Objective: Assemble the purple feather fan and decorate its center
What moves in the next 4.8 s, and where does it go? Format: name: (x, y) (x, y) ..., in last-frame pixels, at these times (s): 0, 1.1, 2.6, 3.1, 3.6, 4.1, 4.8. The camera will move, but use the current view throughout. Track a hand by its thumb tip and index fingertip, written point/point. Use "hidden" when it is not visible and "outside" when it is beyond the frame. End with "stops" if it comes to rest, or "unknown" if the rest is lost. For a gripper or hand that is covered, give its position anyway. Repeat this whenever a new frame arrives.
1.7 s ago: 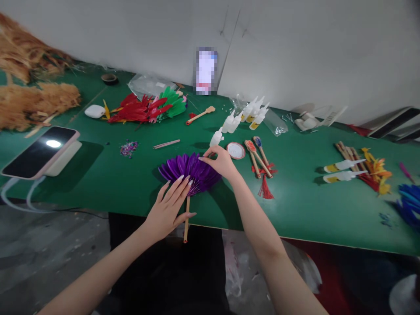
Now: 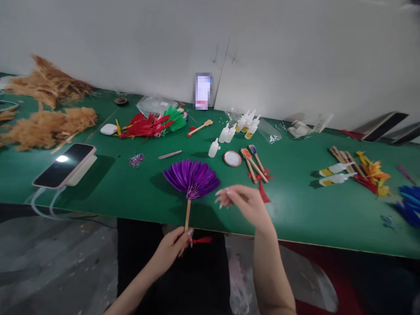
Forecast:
purple feather fan: (191, 184) (189, 184) (183, 183) (193, 183) (204, 177) (208, 179) (202, 191)
left hand: (193, 231)/(189, 244) (185, 249)/(185, 261) (190, 200)/(201, 205) (190, 213)/(195, 200) (191, 220)/(194, 236) (194, 230)/(199, 247) (173, 199)/(175, 200)
right hand: (225, 191)/(219, 195) (176, 225)/(167, 215) (177, 224)/(168, 220) (182, 219)/(174, 213) (187, 206)/(180, 197) (203, 182)/(188, 181) (191, 196)/(187, 193)

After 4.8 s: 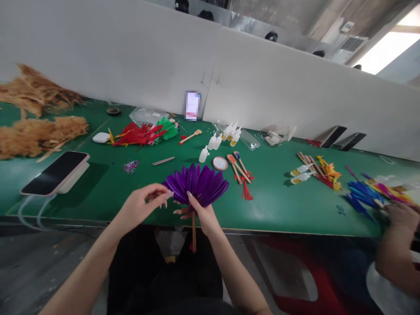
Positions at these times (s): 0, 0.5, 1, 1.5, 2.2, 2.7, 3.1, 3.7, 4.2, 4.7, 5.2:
purple feather fan: (196, 191) (194, 197) (193, 197) (193, 198) (192, 195) (186, 201) stops
left hand: (172, 197)/(173, 198) (201, 182)/(197, 176) (196, 180)/(191, 178) (197, 176)/(192, 176) (185, 169)/(185, 166) (200, 179)/(201, 179) (203, 179)/(198, 185) (207, 183)/(201, 185) (206, 177)/(202, 179) (208, 179)/(203, 182) (205, 176)/(200, 179)
right hand: (187, 193)/(182, 193) (183, 202)/(181, 197) (182, 204)/(180, 197) (183, 203)/(179, 197) (184, 200)/(179, 201) (179, 207)/(178, 200) (178, 208)/(177, 198) (177, 209)/(175, 201) (178, 209)/(176, 203) stops

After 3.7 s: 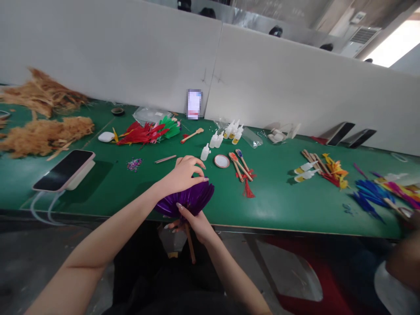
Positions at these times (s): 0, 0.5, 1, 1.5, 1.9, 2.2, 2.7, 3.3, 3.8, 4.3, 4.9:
purple feather fan: (188, 199) (189, 199) (189, 199) (188, 198) (189, 199) (189, 200) (188, 199) (193, 190) (193, 181) (188, 184) (188, 183)
left hand: (207, 180)/(202, 182) (206, 174)/(203, 176) (208, 177)/(204, 179) (205, 173)/(200, 177) (206, 178)/(201, 181) (211, 180)/(204, 184) (211, 177)/(205, 174) (166, 167)/(166, 163) (176, 191)/(188, 193) (175, 192)/(180, 212) (175, 192)/(182, 204)
right hand: (177, 205)/(176, 197) (178, 205)/(177, 200) (179, 205)/(178, 199) (181, 205)/(179, 199) (180, 205)/(178, 198) (181, 204)/(179, 197) (180, 204)/(178, 200) (188, 195)/(182, 193) (183, 192)/(179, 188) (186, 193)/(183, 182) (195, 192)/(190, 182)

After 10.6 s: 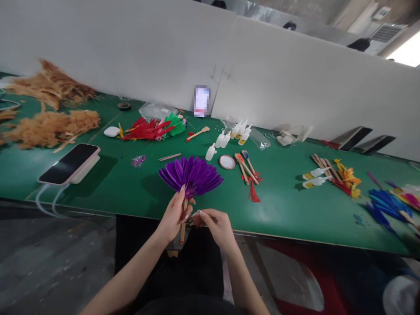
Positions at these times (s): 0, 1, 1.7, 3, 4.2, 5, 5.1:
purple feather fan: (190, 179) (194, 176) (194, 176) (197, 175) stops
left hand: (186, 186)/(192, 201) (184, 179)/(197, 186) (174, 168)/(175, 161) (166, 169)/(179, 166) (168, 171)/(178, 187) (174, 160)/(172, 156) (174, 160)/(171, 155)
right hand: (198, 212)/(194, 219) (190, 219)/(180, 240) (191, 222)/(177, 242) (192, 217)/(178, 239) stops

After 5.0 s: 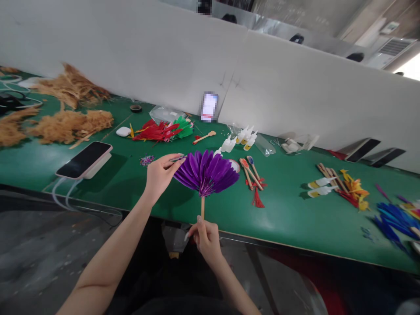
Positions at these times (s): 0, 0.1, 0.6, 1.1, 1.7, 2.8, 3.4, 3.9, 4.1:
left hand: (184, 161)/(182, 157) (184, 160)/(181, 156) (182, 159)/(179, 156) (177, 159)/(178, 158) (178, 166)/(177, 160) (175, 169)/(174, 164) (185, 181)/(183, 183) (206, 202)/(207, 204) (207, 203)/(209, 204)
right hand: (197, 218)/(186, 239) (198, 217)/(186, 237) (199, 216)/(187, 236) (202, 216)/(190, 237) (204, 215)/(190, 234) (205, 214)/(190, 233) (202, 214)/(188, 235) (192, 222)/(186, 238) (190, 223)/(184, 239)

